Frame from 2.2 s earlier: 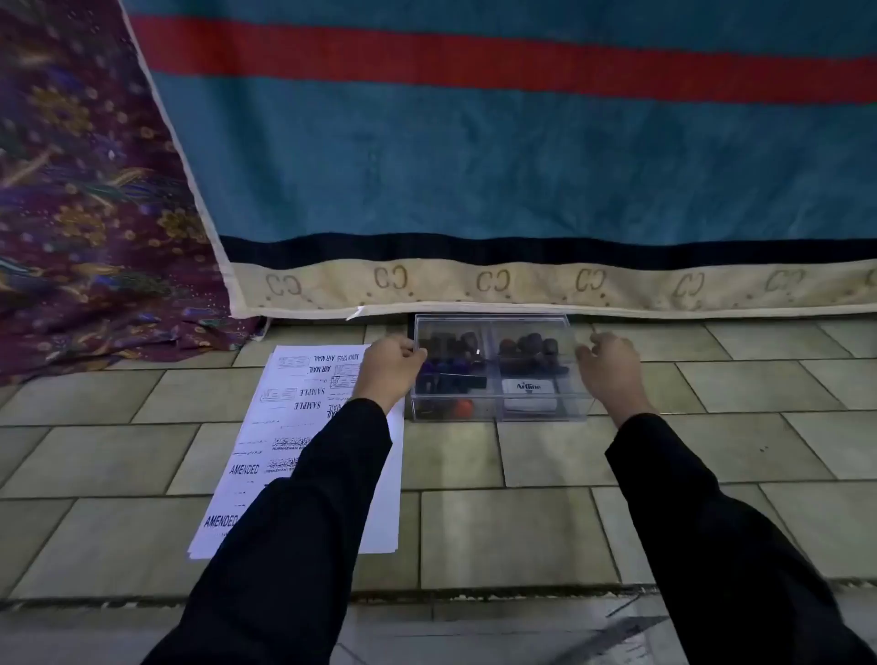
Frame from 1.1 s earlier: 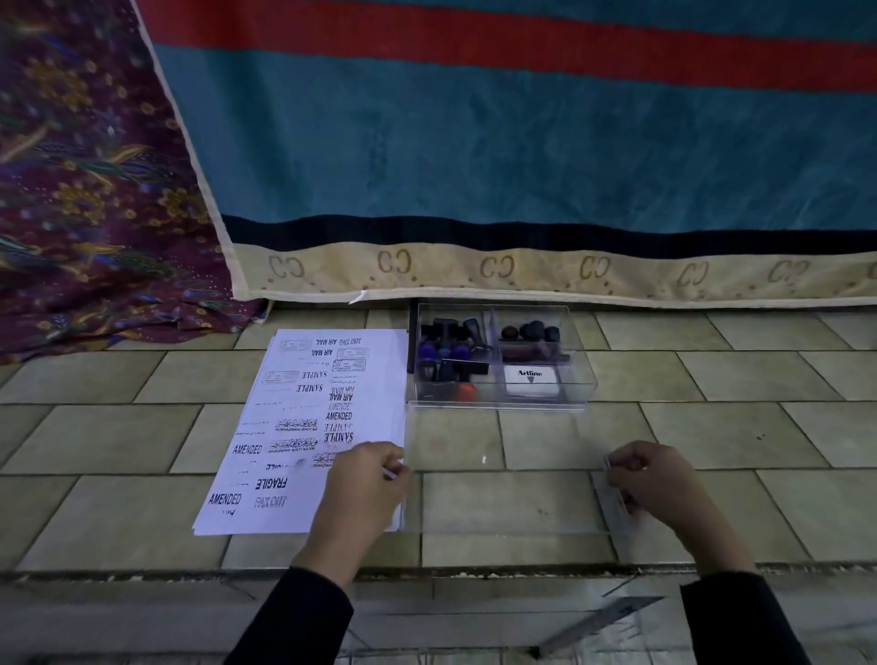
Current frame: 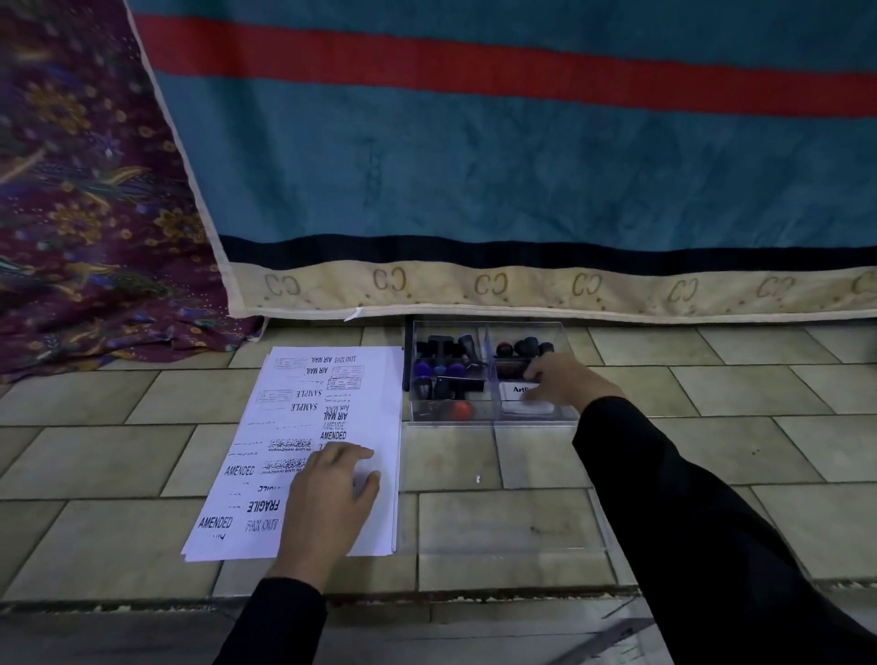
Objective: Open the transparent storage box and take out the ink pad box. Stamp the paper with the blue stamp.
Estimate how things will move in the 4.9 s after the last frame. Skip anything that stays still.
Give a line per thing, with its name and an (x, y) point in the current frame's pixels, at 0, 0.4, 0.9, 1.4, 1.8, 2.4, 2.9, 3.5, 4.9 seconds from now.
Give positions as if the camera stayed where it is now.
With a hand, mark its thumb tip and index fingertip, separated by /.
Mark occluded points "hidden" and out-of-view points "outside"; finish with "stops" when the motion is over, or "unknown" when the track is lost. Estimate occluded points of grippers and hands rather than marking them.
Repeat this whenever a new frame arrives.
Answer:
white Artline ink pad box: (526, 396) (526, 397) (454, 443) (441, 462) (438, 466) (437, 456) stops
dark blue knob stamp: hidden hidden (441, 390) (441, 390) (441, 390) (441, 390) (441, 390) (439, 387) (433, 448)
left hand: (373, 472)/(368, 457) (375, 481)/(371, 463) (426, 481)/(410, 417) (430, 487)/(418, 437) (426, 491)/(419, 440) (424, 483)/(408, 434) (391, 447)/(390, 430) (282, 463)/(282, 449) (283, 460)/(281, 447)
right hand: (519, 396)/(524, 384) (527, 400)/(529, 379) (459, 438)/(459, 421) (444, 463)/(440, 435) (444, 480)/(440, 446) (458, 406)/(456, 405) (458, 373)/(452, 367) (436, 380)/(446, 373) (426, 459)/(421, 438)

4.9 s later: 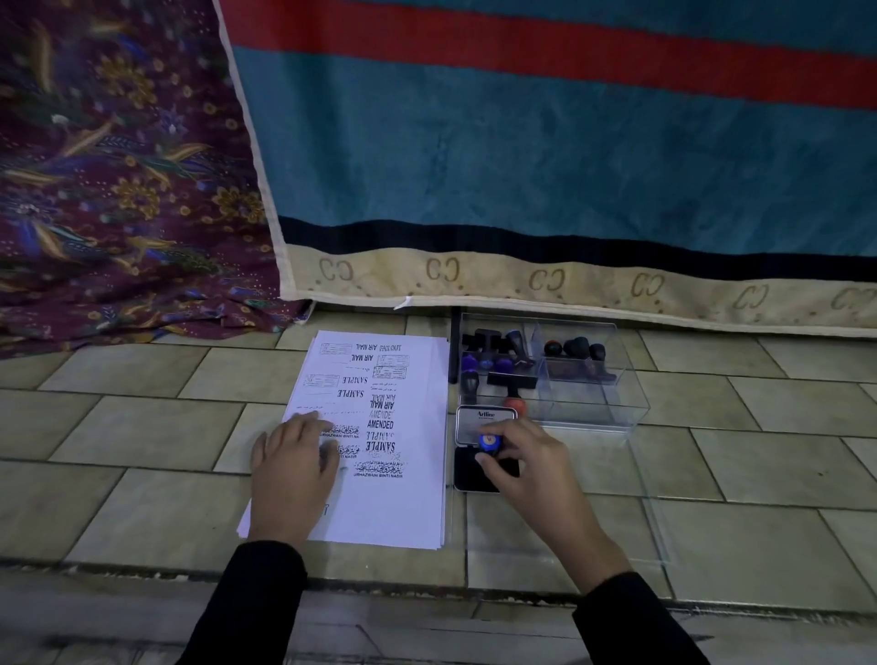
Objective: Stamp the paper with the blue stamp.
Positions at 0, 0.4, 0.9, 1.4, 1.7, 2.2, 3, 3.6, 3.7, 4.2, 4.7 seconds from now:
dark blue knob stamp: (489, 446) (491, 444) (413, 454) (364, 471) (375, 463) (500, 443) (487, 447) (383, 469) (372, 471) (356, 488) (358, 486)
left hand: (330, 445)/(328, 431) (478, 482)/(462, 434) (330, 417)/(338, 398) (322, 448)/(319, 431) (323, 448)/(318, 430) (436, 460)/(419, 412) (493, 485)/(467, 431) (328, 441)/(327, 426) stops
right hand: (479, 456)/(475, 434) (483, 454)/(475, 433) (405, 460)/(403, 438) (359, 474)/(353, 453) (370, 467)/(367, 448) (492, 447)/(488, 431) (483, 454)/(479, 441) (372, 470)/(374, 455) (362, 471)/(362, 456) (350, 493)/(347, 484) (353, 491)/(350, 482)

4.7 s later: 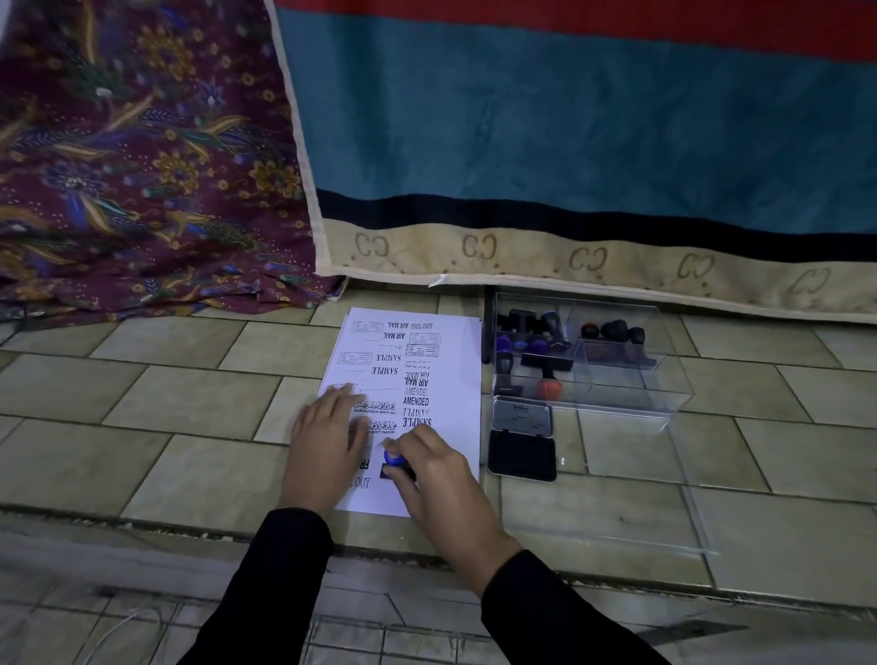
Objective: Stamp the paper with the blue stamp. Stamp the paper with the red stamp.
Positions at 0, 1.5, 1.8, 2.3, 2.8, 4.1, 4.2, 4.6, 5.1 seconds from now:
dark blue knob stamp: (395, 461) hidden hidden hidden (598, 376) stops
red knob stamp: (550, 388) (550, 388) (550, 386) (564, 339) (533, 406) (499, 423) (459, 437) (407, 464) (448, 417)
left hand: (363, 418)/(363, 404) (361, 418)/(363, 397) (362, 418)/(364, 396) (364, 413)/(361, 396) (442, 416)/(430, 389) (430, 399)/(427, 379) (374, 395)/(376, 379) (368, 410)/(367, 397) (368, 410)/(368, 394)
right hand: (390, 465)/(387, 456) (545, 357)/(562, 355) (549, 366)/(558, 355) (555, 312)/(577, 316) (517, 419)/(514, 391) (487, 438)/(486, 407) (441, 450)/(442, 416) (389, 475)/(387, 443) (427, 431)/(431, 406)

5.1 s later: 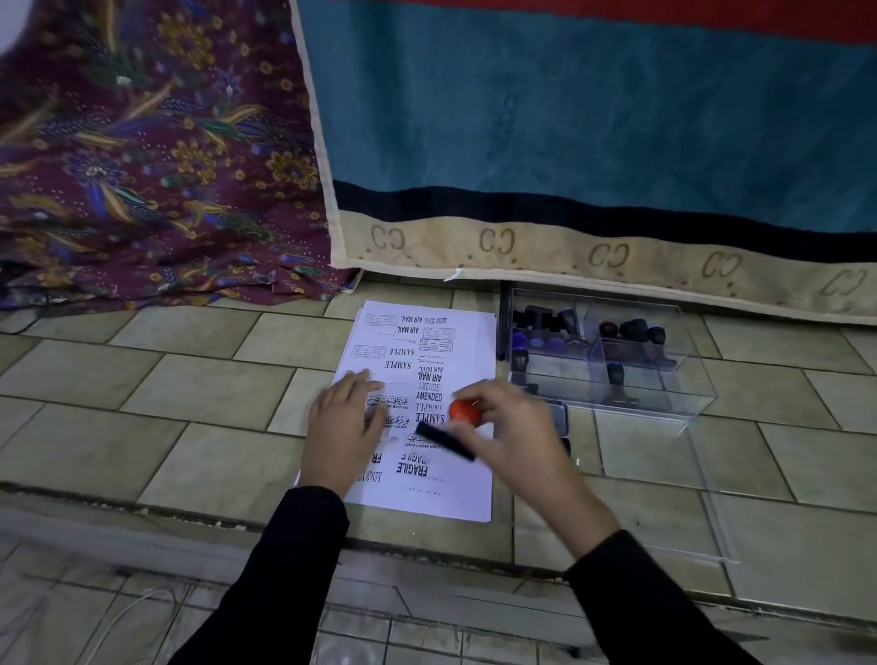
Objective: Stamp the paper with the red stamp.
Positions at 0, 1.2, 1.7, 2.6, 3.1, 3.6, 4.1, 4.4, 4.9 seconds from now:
red knob stamp: (463, 414) (548, 428) (494, 434) (417, 485) (439, 450) (638, 447) (625, 443) (678, 356) (652, 353)
left hand: (382, 404)/(381, 388) (534, 478)/(521, 415) (403, 398)/(400, 379) (383, 414)/(380, 396) stops
right hand: (442, 427)/(446, 403) (530, 445)/(531, 420) (470, 448)/(474, 417) (400, 490)/(399, 463) (420, 456)/(424, 434) (621, 459)/(628, 440) (613, 460)/(614, 440) (666, 364)/(674, 337) (650, 355)/(648, 348)

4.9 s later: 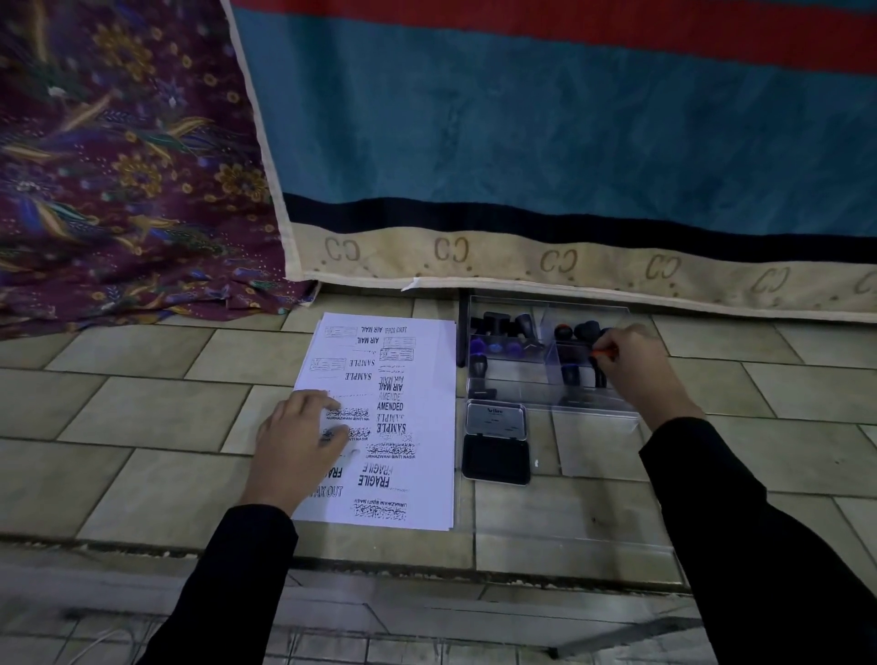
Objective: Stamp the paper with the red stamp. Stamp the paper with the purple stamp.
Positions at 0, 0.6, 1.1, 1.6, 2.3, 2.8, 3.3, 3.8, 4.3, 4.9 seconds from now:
purple knob stamp: (478, 367) (478, 367) (479, 359) (504, 410) (498, 433) (423, 486) (412, 494) (507, 433) (494, 446) (471, 444)
left hand: (343, 427)/(340, 407) (343, 427)/(340, 406) (426, 433)/(420, 404) (488, 485)/(467, 431) (469, 453)/(458, 406) (376, 415)/(371, 399) (373, 418)/(369, 399) (380, 416)/(376, 391) (491, 480)/(474, 423) (407, 403)/(408, 386)
right hand: (602, 356)/(599, 349) (532, 344)/(529, 347) (474, 357)/(487, 358) (495, 419)/(496, 390) (486, 446)/(482, 423) (409, 498)/(407, 470) (403, 507)/(396, 477) (494, 442)/(493, 414) (487, 460)/(482, 430) (459, 452)/(460, 426)

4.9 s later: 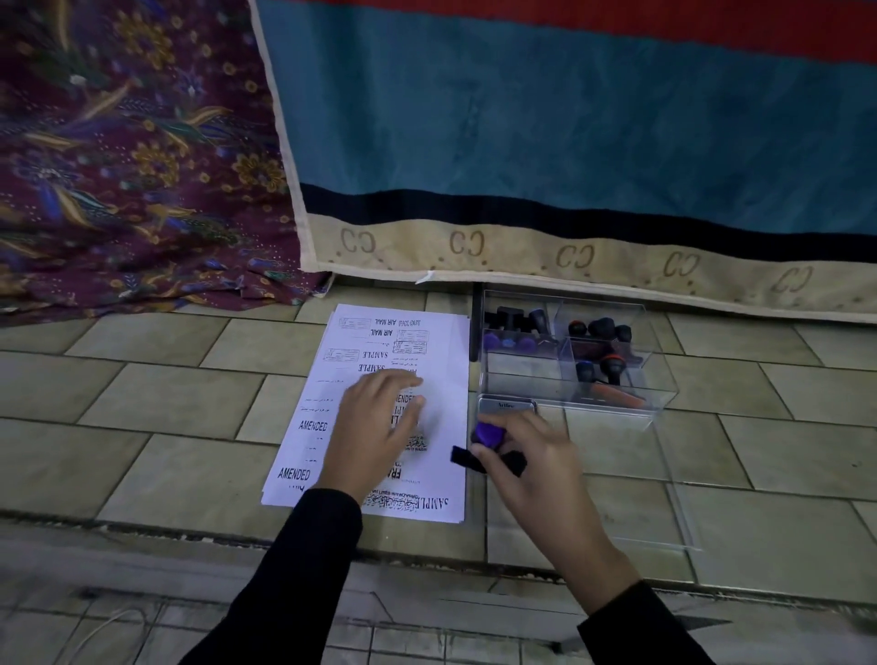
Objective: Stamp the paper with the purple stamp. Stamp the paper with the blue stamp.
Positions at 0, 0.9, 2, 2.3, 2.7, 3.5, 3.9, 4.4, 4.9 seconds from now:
purple knob stamp: (488, 437) (437, 482) (642, 351) (638, 359) (638, 362) stops
light blue knob stamp: (539, 319) (539, 319) (539, 319) (539, 319) (539, 319) (544, 287) (516, 412) (520, 433) (457, 437)
left hand: (421, 395)/(422, 379) (399, 409)/(400, 395) (398, 408)/(400, 394) (398, 409)/(400, 395) (400, 409)/(402, 395) (479, 440)/(470, 403) (506, 472)/(483, 419) (504, 476)/(485, 423) (389, 406)/(386, 385)
right hand: (474, 446)/(475, 420) (424, 493)/(420, 468) (635, 352)/(638, 342) (637, 360)/(635, 354) (578, 304)/(571, 301) (535, 290)/(538, 277) (501, 420)/(509, 407) (511, 444)/(511, 428) (447, 446)/(445, 426)

